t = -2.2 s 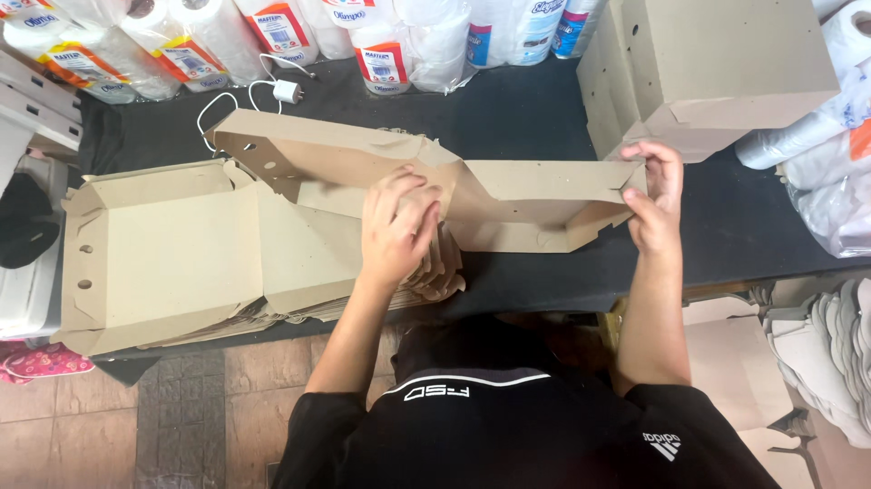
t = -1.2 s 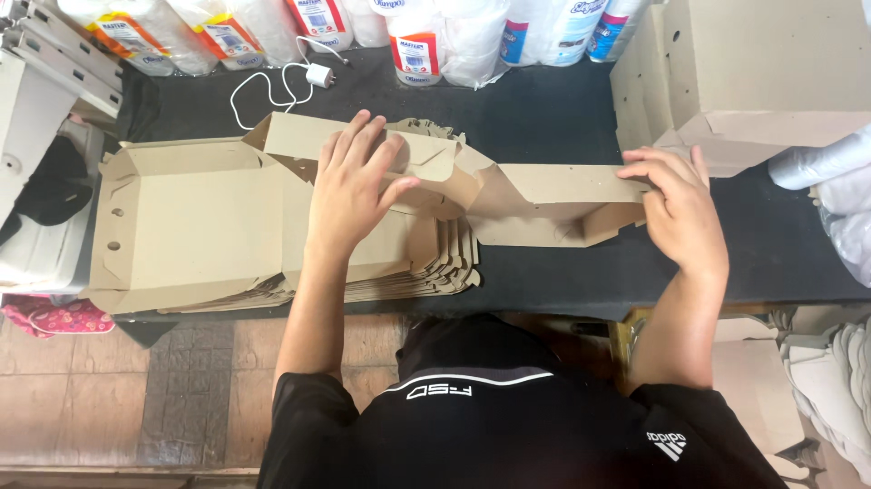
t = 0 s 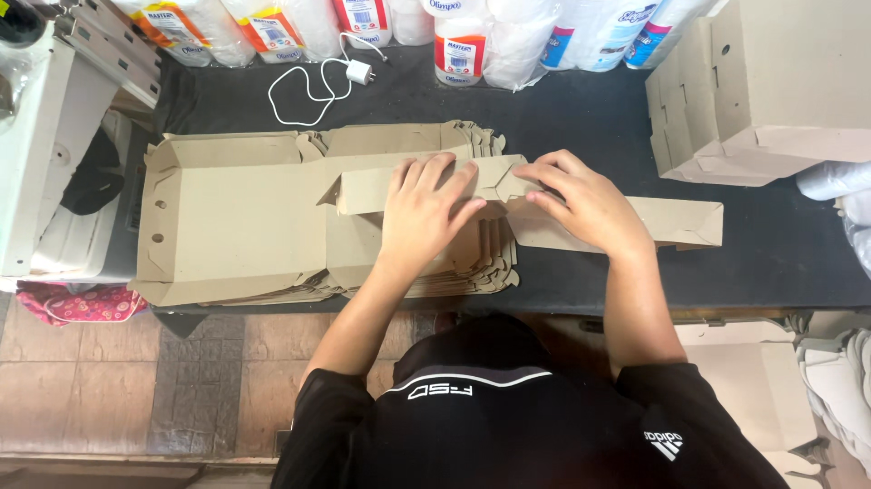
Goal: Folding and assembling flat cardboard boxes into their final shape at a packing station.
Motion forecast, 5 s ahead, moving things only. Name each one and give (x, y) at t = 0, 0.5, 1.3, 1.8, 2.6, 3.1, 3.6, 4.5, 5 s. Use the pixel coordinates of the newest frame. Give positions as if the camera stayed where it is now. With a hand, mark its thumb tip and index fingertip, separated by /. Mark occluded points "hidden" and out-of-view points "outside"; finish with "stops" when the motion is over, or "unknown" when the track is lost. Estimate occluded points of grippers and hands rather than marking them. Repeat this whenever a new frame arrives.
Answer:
brown cardboard pizza box: (514, 193) (509, 199) (512, 202) (506, 197) (513, 208) (514, 210) (517, 207) (524, 181) (522, 169)
left hand: (486, 202)/(475, 166) (491, 198)/(475, 166) (441, 200)/(424, 173) (412, 208)/(383, 176) (403, 214)/(367, 181) (380, 219)/(347, 172) (374, 207)/(347, 164) (388, 207)/(360, 165) (384, 205)/(355, 160)
right hand: (527, 195)/(516, 175) (515, 191)/(513, 164) (525, 185)/(518, 164) (517, 181)/(518, 163) (465, 207)/(435, 173) (385, 194)/(365, 180) (354, 185)/(342, 182) (353, 199)/(353, 186) (364, 214)/(346, 168)

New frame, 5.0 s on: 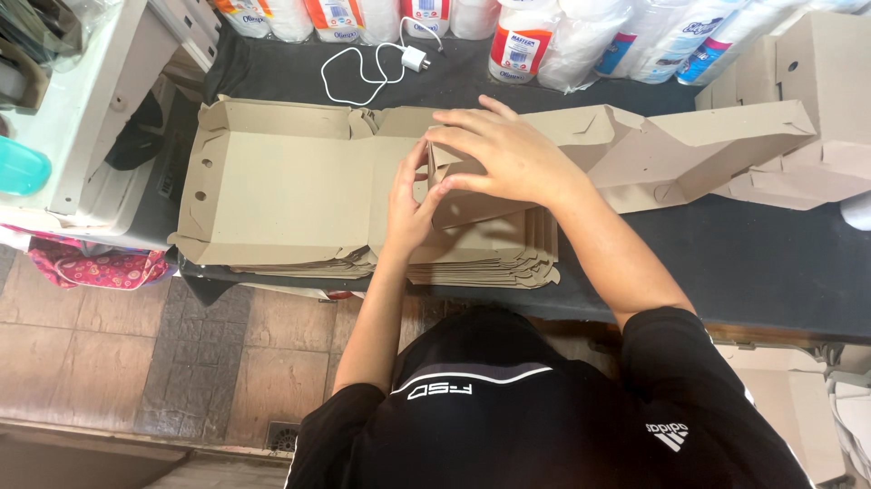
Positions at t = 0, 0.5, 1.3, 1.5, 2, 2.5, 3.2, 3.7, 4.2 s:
brown cardboard pizza box: (606, 156) (598, 153) (610, 171) (613, 169) (615, 162) (611, 161) (623, 158) (622, 137) (594, 142)
left hand: (451, 183)/(425, 136) (447, 182)/(432, 141) (450, 181)/(434, 139) (456, 184)/(440, 141) (476, 197)/(465, 153) (482, 201)/(469, 155) (481, 202)/(471, 169) (507, 204)/(497, 153) (515, 183)/(494, 141)
right hand: (440, 185)/(427, 137) (614, 103)/(600, 81) (649, 165)/(645, 151) (637, 169)/(643, 160) (639, 143)/(639, 143) (627, 146)/(635, 143) (667, 130)/(667, 115) (564, 211)/(561, 195) (495, 254)/(506, 248)

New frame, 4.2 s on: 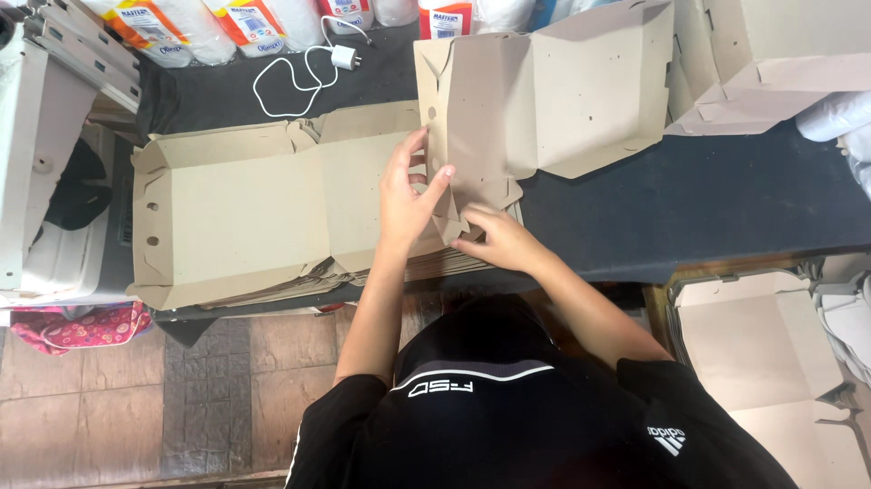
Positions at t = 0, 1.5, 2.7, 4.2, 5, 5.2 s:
brown cardboard pizza box: (524, 109) (525, 108) (554, 133) stops
left hand: (452, 166)/(423, 128) (460, 192)/(427, 148) (404, 208)/(384, 156) (435, 218)/(406, 169) stops
right hand: (454, 240)/(464, 232) (452, 218)/(452, 211) (601, 82)/(590, 78) (579, 95)/(580, 89) (602, 91)/(597, 82) (585, 90)/(583, 91)

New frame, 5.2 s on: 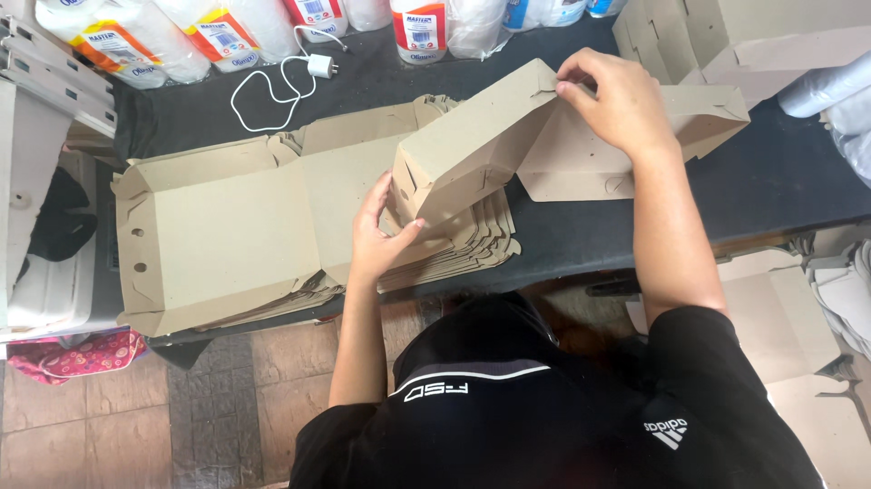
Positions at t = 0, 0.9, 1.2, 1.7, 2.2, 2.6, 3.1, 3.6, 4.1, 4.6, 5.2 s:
brown cardboard pizza box: (533, 133) (528, 131) (524, 130) (482, 152) (469, 156) (470, 157) (470, 157) (478, 153) stops
left hand: (419, 220)/(389, 173) (415, 211)/(379, 165) (414, 207)/(370, 160) (368, 201)/(338, 172) (347, 203)/(342, 194) (337, 206)/(342, 202) (337, 204)/(344, 200) (344, 200)/(349, 200) (334, 197)/(344, 198) (340, 200)/(338, 199) (341, 197)/(336, 195)
right hand: (564, 85)/(562, 85) (574, 78)/(570, 67) (542, 199)/(531, 191) (514, 232)/(513, 215) (521, 187)/(514, 183) (524, 185)/(519, 177) (531, 165)/(505, 165) (507, 183)/(518, 162) (511, 178)/(523, 159) (511, 171)/(507, 168) (510, 186)/(511, 176)

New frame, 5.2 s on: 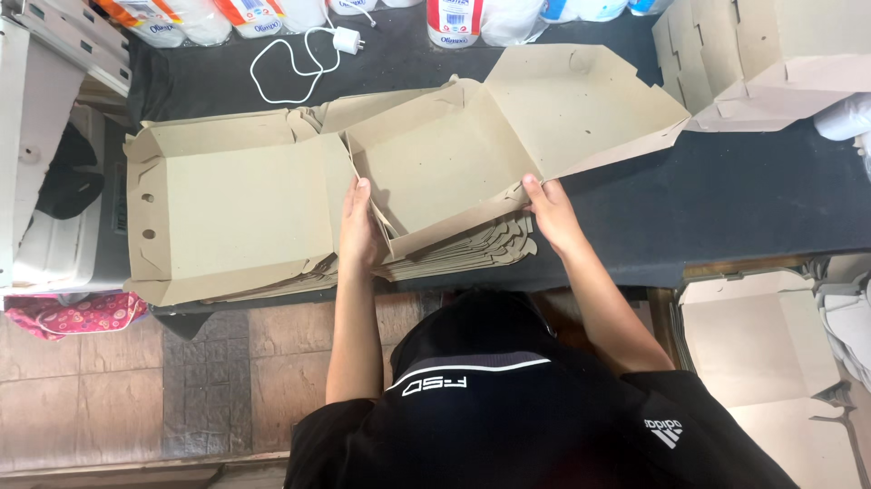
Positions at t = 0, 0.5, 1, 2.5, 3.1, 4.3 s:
brown cardboard pizza box: (501, 147) (498, 128) (494, 119) (497, 154) (501, 154) (504, 147)
left hand: (362, 181)/(355, 178) (373, 183)/(341, 161) (380, 202)/(334, 159) (382, 213)/(333, 172) (360, 210)/(328, 169) (392, 203)/(347, 166)
right hand: (532, 185)/(533, 174) (523, 185)/(536, 162) (534, 191)/(517, 192) (524, 114)/(519, 121) (527, 127)/(519, 130) (631, 68)/(619, 52)

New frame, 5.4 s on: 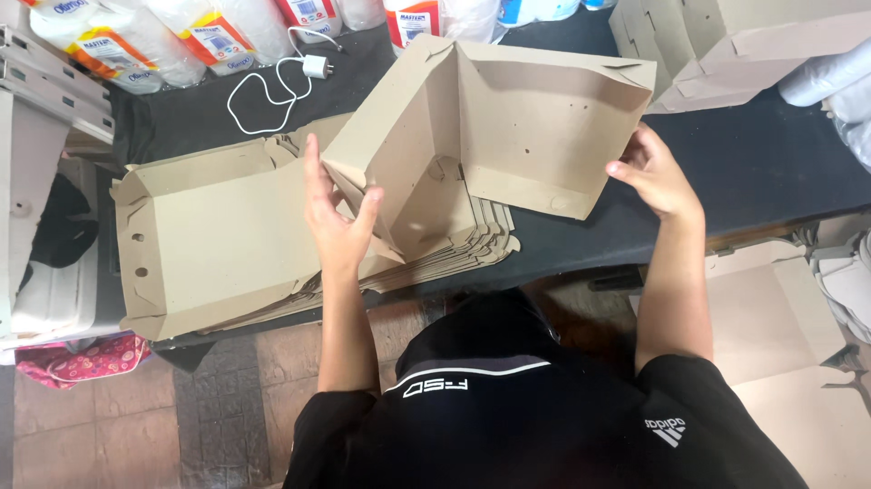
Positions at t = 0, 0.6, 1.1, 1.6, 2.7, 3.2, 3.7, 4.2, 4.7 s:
brown cardboard pizza box: (465, 129) (468, 136) (474, 137) (443, 120) (529, 93) (680, 61) (779, 20) outside outside
left hand: (379, 189)/(305, 139) (438, 134)/(383, 88) (455, 139)/(418, 87) (485, 179)/(392, 111) (448, 128)/(393, 104) (609, 174)/(554, 93) (700, 132)/(670, 48) (746, 51)/(703, 2) (749, 33)/outside
right hand: (601, 169)/(610, 125) (491, 199)/(522, 137) (460, 210)/(513, 130) (444, 226)/(472, 144) (538, 217)/(541, 185) (633, 173)/(647, 153) (716, 130)/(706, 137) (764, 75)/(771, 83) outside

